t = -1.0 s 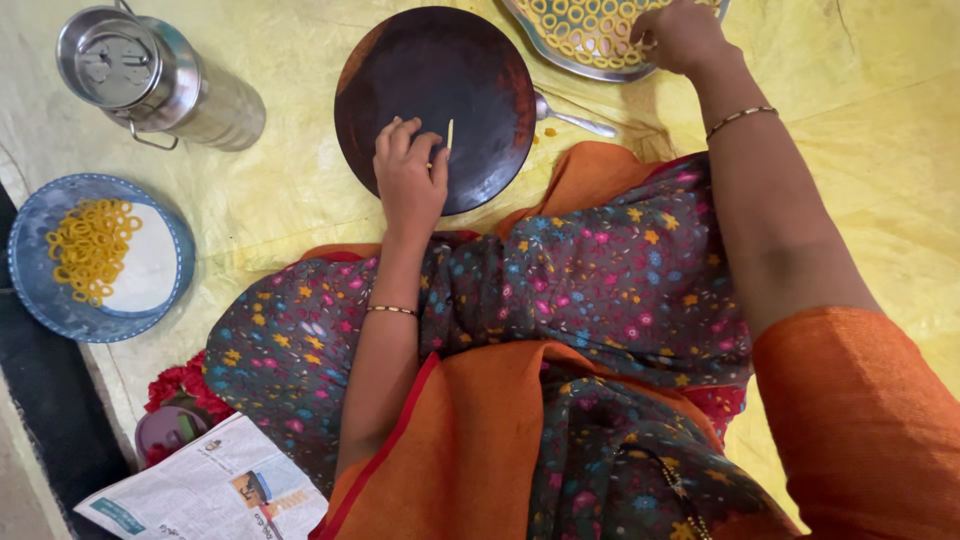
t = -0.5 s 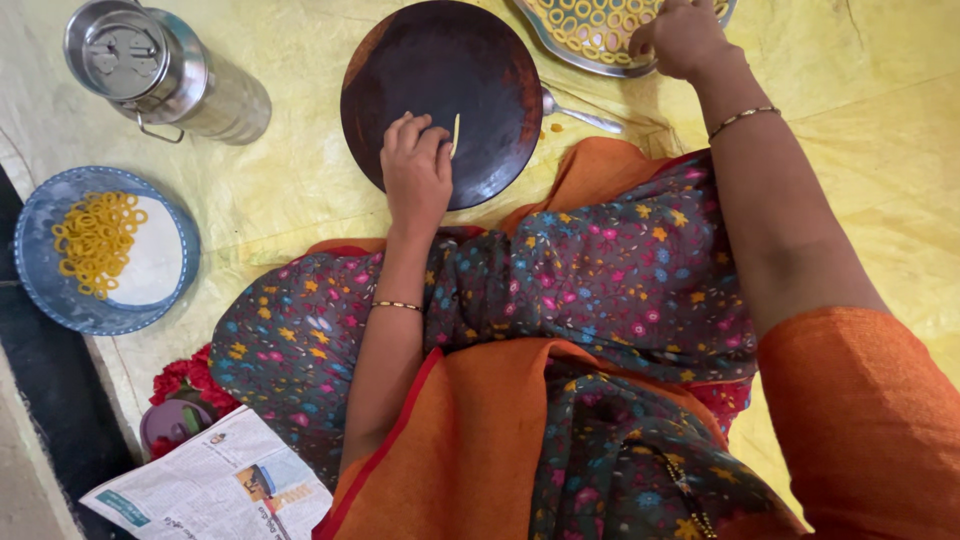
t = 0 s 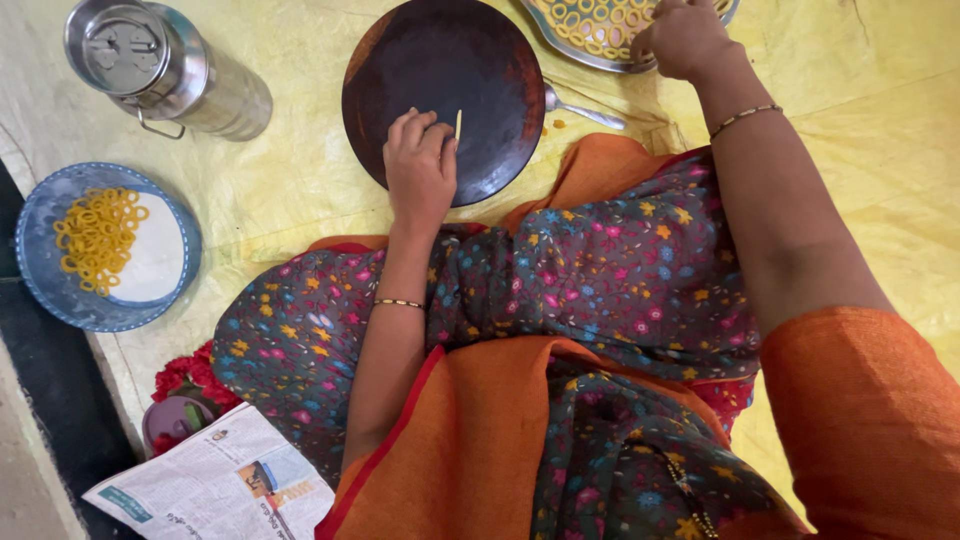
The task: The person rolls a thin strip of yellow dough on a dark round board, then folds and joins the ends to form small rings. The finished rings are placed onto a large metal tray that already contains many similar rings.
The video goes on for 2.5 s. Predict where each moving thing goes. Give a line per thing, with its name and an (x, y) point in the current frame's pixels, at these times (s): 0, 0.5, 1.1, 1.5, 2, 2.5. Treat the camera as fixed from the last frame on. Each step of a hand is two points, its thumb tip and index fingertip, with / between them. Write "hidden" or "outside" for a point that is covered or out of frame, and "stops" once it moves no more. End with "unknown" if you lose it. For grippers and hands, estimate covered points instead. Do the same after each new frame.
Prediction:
small yellow dough ring: (642, 54) (663, 38) (696, 27) (690, 38) (681, 41) hidden
right hand: (662, 60)/(634, 57) (678, 39)/(659, 33) (720, 34)/(692, 21) (703, 55)/(680, 31) (695, 45)/(682, 29) (687, 40)/(683, 37)

